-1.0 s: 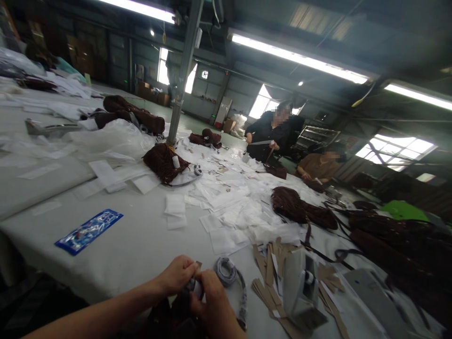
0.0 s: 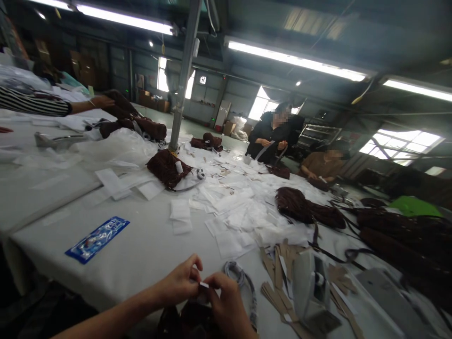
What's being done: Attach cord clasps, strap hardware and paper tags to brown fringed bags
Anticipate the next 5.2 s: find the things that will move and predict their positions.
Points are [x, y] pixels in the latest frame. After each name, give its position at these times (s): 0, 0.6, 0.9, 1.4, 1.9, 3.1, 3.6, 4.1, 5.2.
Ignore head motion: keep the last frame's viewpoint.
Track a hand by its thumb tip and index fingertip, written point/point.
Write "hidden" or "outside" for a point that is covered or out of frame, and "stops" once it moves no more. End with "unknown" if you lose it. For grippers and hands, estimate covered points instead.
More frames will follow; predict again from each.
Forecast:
strap buckle with white wrap: [202, 287] [201, 286] [199, 286] [200, 270] [204, 272] stops
left hand: [204, 288]/[202, 273] [208, 283]/[206, 280] [199, 280]/[201, 271] [201, 265]/[196, 257] [205, 268]/[203, 267] [207, 275]/[204, 284] [201, 275]/[198, 278] [200, 276]/[195, 280] [205, 271]/[201, 280]
right hand: [209, 284]/[204, 290] [209, 287]/[200, 289] [210, 289]/[199, 291] [212, 275]/[207, 280] [202, 274]/[197, 280] [204, 279]/[197, 278] [346, 303]/[338, 310] [336, 311]/[333, 316] [228, 305]/[226, 315]

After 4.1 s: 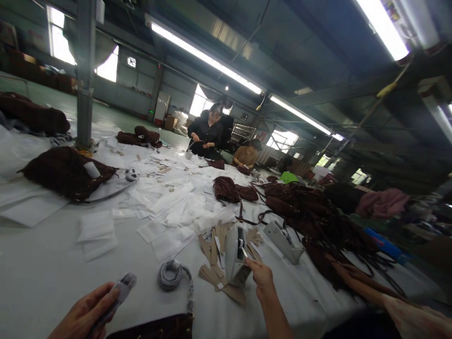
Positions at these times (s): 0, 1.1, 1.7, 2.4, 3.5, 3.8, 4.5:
strap buckle with white wrap: [124, 286] [125, 286] [125, 285] [124, 282] [117, 274] [118, 271] [128, 278]
left hand: [121, 289]/[118, 296] [126, 281]/[125, 292] [126, 283]/[129, 293] [121, 275]/[122, 293] [115, 279]/[115, 295] [116, 276]/[118, 291] [122, 279]/[127, 291]
right hand: [246, 257]/[245, 260] [153, 303]/[152, 313] [126, 285]/[133, 303] [128, 280]/[125, 289] [118, 281]/[117, 277] [118, 282]/[115, 280] [109, 292]/[109, 295]

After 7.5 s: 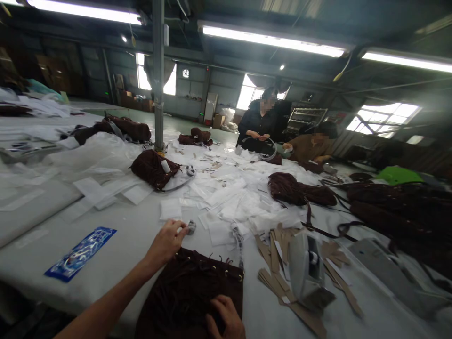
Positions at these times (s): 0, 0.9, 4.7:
left hand: [189, 233]/[189, 236] [205, 302]/[209, 291] [204, 270]/[203, 281]

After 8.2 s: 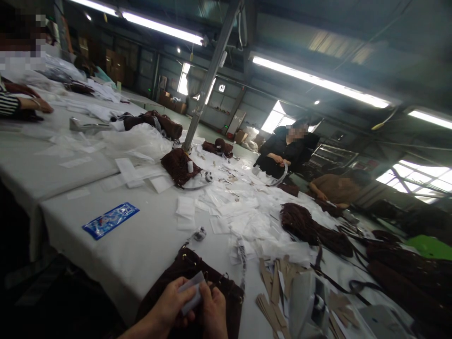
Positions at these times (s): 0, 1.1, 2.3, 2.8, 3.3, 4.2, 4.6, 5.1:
white foam wrapping sheet: [192, 292] [195, 294] hidden hidden [188, 307] [187, 308] [189, 301] [191, 304]
left hand: [201, 282]/[196, 289] [195, 303]/[201, 304] unknown
right hand: [203, 279]/[201, 290] [204, 279]/[200, 293] outside [335, 337]/outside outside [197, 288]/[201, 321] [198, 295]/[199, 323] [201, 299]/[197, 310]

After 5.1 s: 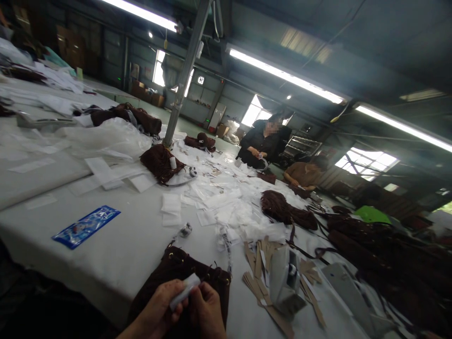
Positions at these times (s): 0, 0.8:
left hand: [188, 279]/[186, 289] [189, 295]/[188, 285]

